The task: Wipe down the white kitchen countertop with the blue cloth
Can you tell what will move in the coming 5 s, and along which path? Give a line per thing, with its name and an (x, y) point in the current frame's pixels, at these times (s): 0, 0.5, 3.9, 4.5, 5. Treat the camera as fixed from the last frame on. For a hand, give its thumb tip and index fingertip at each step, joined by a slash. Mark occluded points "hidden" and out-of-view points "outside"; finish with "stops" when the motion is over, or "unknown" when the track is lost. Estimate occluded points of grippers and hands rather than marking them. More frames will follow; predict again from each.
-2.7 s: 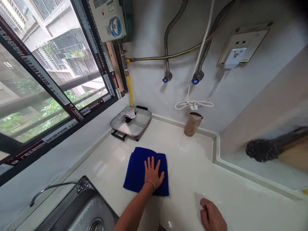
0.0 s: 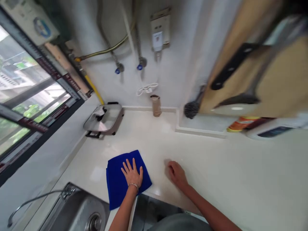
blue cloth: (127, 177) (179, 170) outside (245, 198) (185, 181)
left hand: (140, 168)/(133, 159) (196, 170)/(189, 155) unknown
right hand: (172, 171)/(169, 169) (240, 190)/(231, 188) outside (237, 196)/(256, 194) (180, 186)/(188, 174)

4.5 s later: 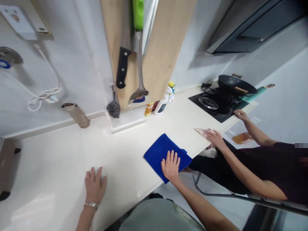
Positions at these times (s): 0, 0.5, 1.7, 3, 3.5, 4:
blue cloth: (167, 158) (136, 179) (80, 213) (180, 148) (168, 141) (113, 160)
right hand: (164, 160)/(169, 152) (134, 187)/(135, 171) (73, 229)/(68, 208) (179, 149)/(181, 142) (153, 138)/(158, 131) (96, 174)/(93, 159)

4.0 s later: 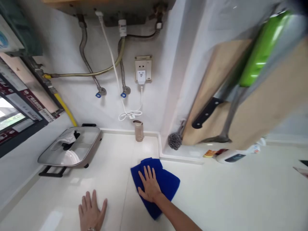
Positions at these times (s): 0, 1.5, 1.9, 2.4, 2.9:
blue cloth: (155, 185) (184, 189) (257, 223) outside (175, 220)
right hand: (137, 188)/(139, 171) (169, 189)/(167, 175) (228, 205)/(229, 191) outside (154, 212)/(159, 192)

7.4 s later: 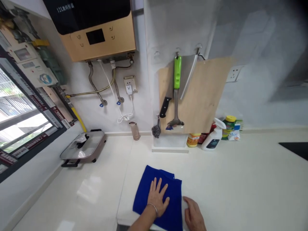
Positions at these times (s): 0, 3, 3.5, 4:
blue cloth: (159, 197) (116, 147) (125, 151) (153, 175)
left hand: (168, 199)/(167, 184) (120, 140)/(114, 140) (132, 148)/(127, 143) (165, 178)/(160, 165)

